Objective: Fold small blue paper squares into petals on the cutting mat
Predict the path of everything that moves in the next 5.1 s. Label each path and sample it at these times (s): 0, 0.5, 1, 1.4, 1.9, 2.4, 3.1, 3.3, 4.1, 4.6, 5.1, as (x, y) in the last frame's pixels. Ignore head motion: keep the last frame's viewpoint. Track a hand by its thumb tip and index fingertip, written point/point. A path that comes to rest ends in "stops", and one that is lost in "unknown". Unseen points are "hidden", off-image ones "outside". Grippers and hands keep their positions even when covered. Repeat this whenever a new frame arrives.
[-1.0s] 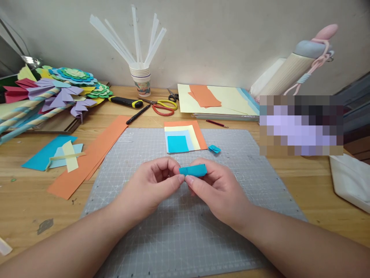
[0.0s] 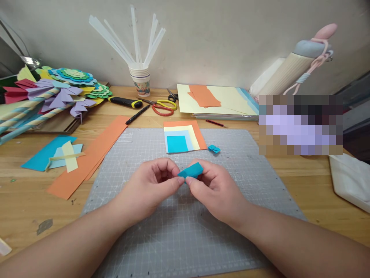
small blue paper folded into a petal: (191, 171) (193, 170) (193, 171) (192, 170) (186, 166) (180, 172) (187, 176) (187, 181) (186, 176) (184, 173) (180, 166)
left hand: (191, 178)/(183, 182) (192, 176)/(188, 181) (191, 174)/(187, 182) (188, 175)/(183, 180) (189, 178)/(184, 182) (188, 168)/(182, 171) (186, 173)/(183, 177) (182, 181)/(181, 186) (189, 169)/(185, 178) (188, 171)/(183, 164) (189, 169)/(181, 170)
right hand: (191, 180)/(195, 186) (193, 182)/(199, 188) (194, 181)/(196, 186) (195, 180)/(201, 186) (194, 176)/(195, 179) (189, 174)/(191, 173) (191, 177)/(194, 181) (192, 184)/(196, 190) (191, 177)/(191, 177) (191, 174)/(195, 183) (186, 174)/(190, 177)

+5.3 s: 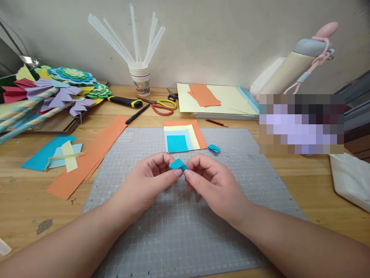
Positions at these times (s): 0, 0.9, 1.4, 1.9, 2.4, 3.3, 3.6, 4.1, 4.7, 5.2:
small blue paper folded into a petal: (179, 165) (182, 172) (179, 166) (179, 169) (181, 172) (179, 168) (179, 167) (179, 171) (178, 179) (178, 174)
left hand: (189, 170)/(182, 170) (193, 175)/(188, 177) (189, 168)/(180, 172) (192, 171)/(183, 175) (194, 176)/(186, 177) (189, 170)/(182, 175) (189, 168)/(182, 173) (192, 174)/(182, 176) (188, 182)/(180, 187) (188, 177)/(180, 182)
right hand: (189, 173)/(192, 178) (192, 169)/(198, 176) (190, 165)/(195, 177) (190, 171)/(199, 183) (191, 169)/(195, 180) (193, 167)/(195, 180) (190, 171)/(196, 182) (190, 176)/(199, 184) (189, 176)/(196, 186) (189, 183)/(198, 186)

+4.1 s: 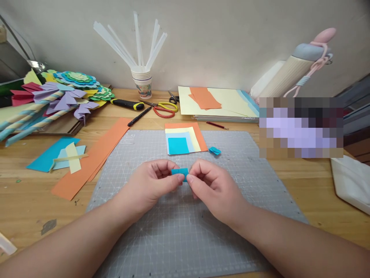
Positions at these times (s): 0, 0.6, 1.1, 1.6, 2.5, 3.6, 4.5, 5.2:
small blue paper folded into a petal: (181, 173) (181, 181) (180, 176) (181, 174) (188, 175) (182, 168) (180, 169) (182, 172)
left hand: (194, 176)/(184, 178) (190, 184)/(182, 189) (190, 179)/(182, 184) (193, 176)/(184, 180) (180, 174)/(189, 176) (189, 170)/(185, 174) (185, 169)/(184, 176) (178, 171)/(186, 175)
right hand: (192, 178)/(200, 186) (191, 178)/(197, 188) (191, 184)/(200, 188) (193, 180)/(202, 188) (197, 176)/(202, 183) (190, 171)/(197, 179) (193, 169)/(193, 164) (194, 171)/(192, 166)

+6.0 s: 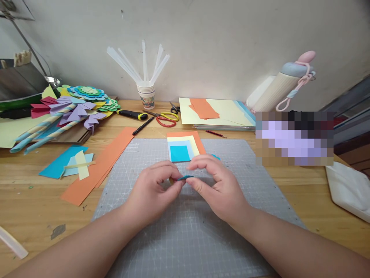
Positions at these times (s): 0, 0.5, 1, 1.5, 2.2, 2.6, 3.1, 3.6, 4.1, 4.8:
small blue paper folded into a petal: (185, 178) (182, 172) (183, 174) (221, 147) (221, 152) stops
small blue paper square: (180, 154) (180, 154) (180, 154) (180, 154) (173, 155) (172, 155) (176, 167) (183, 165) (184, 171) (187, 172)
left hand: (186, 179)/(185, 187) (190, 175)/(183, 181) (190, 178)/(183, 184) (171, 160)/(176, 159) (163, 159)/(169, 156) (162, 160)/(169, 155) (181, 166)/(182, 154) (176, 158)/(177, 156) (179, 176)/(182, 175) (187, 168)/(179, 173)
right hand: (194, 176)/(194, 173) (195, 176)/(199, 181) (194, 178)/(201, 186) (228, 148)/(236, 153) (179, 165)/(177, 161) (187, 153)/(183, 156) (193, 184)/(191, 195) (193, 175)/(195, 176) (206, 165)/(200, 162) (195, 172)/(193, 176)

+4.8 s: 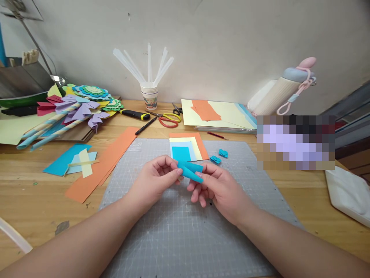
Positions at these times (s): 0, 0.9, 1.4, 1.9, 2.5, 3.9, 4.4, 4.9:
left hand: (191, 168)/(182, 172) (192, 171)/(182, 174) (193, 171)/(186, 166) (194, 171)/(189, 178) (194, 170)/(188, 178) (193, 170)/(187, 177) stops

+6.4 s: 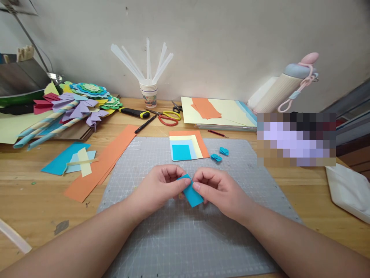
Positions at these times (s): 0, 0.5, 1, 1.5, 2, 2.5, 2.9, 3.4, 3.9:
small blue paper square: (191, 192) (191, 192) (193, 182) (192, 187) (189, 183) (190, 180) (192, 175) (195, 170) (191, 178)
left hand: (199, 180)/(192, 186) (200, 182)/(192, 187) (198, 179)/(185, 183) (185, 161)/(185, 176) (193, 172)/(185, 183) (195, 172)/(190, 187) (192, 171)/(187, 185) (188, 166)/(180, 186) (194, 172)/(191, 172)
right hand: (197, 184)/(203, 192) (196, 184)/(203, 193) (200, 177)/(207, 186) (198, 179)/(207, 188) (196, 182)/(206, 190) (196, 179)/(204, 189) (198, 173)/(203, 184) (203, 168)/(207, 178) (195, 180)/(197, 186)

